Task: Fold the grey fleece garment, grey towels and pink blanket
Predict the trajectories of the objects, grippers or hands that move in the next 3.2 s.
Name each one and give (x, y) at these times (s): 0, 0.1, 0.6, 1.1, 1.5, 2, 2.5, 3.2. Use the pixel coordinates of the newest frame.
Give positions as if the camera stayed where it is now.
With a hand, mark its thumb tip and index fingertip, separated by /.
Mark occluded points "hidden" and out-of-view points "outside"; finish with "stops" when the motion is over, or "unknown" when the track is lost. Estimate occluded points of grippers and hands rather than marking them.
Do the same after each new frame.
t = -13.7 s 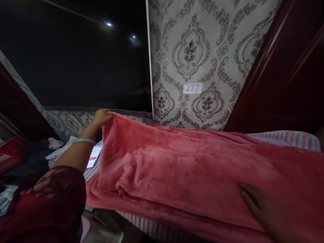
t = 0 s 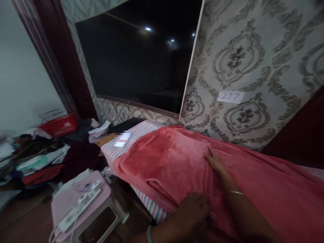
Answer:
pink fleece blanket: (230, 182) (228, 182) (227, 181) (245, 196) (244, 198) (247, 198) (245, 200) (245, 203)
left hand: (209, 219)/(209, 214) (208, 219)/(209, 214) (208, 218)/(208, 214) (207, 208)/(215, 208) (208, 216)/(217, 215) (211, 210)/(218, 208) (199, 217)/(205, 217) (165, 191)/(170, 186)
right hand: (204, 155)/(205, 146) (204, 154)/(206, 148) (204, 155)/(206, 148) (206, 151)/(208, 141) (206, 155)/(209, 145) (210, 174)/(213, 160) (207, 181)/(212, 165) (212, 173)/(209, 162)

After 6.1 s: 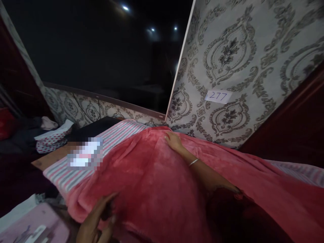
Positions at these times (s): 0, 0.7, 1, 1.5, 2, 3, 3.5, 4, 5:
pink fleece blanket: (213, 186) (223, 199) (229, 210) stops
left hand: (115, 214)/(120, 195) (159, 208)/(163, 186) (168, 205)/(167, 184) outside/(209, 214) (205, 239)/(210, 214) (178, 158)/(178, 150) (175, 158)/(172, 148) (175, 157)/(172, 149) (173, 146)/(172, 140)
right hand: (165, 137)/(164, 133) (159, 149)/(157, 142) (185, 150)/(184, 142) (187, 155)/(186, 148) (196, 156)/(195, 148) (188, 157)/(191, 148) (184, 160)/(187, 152) (178, 153)/(179, 146) (192, 160)/(196, 151)

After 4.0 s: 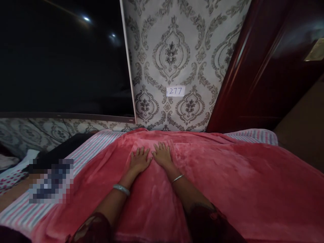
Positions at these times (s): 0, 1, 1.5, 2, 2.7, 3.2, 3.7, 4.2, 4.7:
left hand: (151, 157)/(148, 150) (148, 147)/(147, 142) (145, 173)/(145, 161) (145, 174)/(145, 162) (148, 204)/(146, 181) (147, 210)/(148, 184) (144, 171)/(144, 159) (147, 172)/(145, 160) (148, 147)/(146, 141)
right hand: (153, 152)/(155, 145) (165, 155)/(168, 146) (153, 178)/(158, 163) (176, 184)/(177, 169) (156, 190)/(157, 172) (164, 203)/(170, 182) (151, 177)/(152, 160) (160, 177)/(165, 162) (158, 147)/(159, 141)

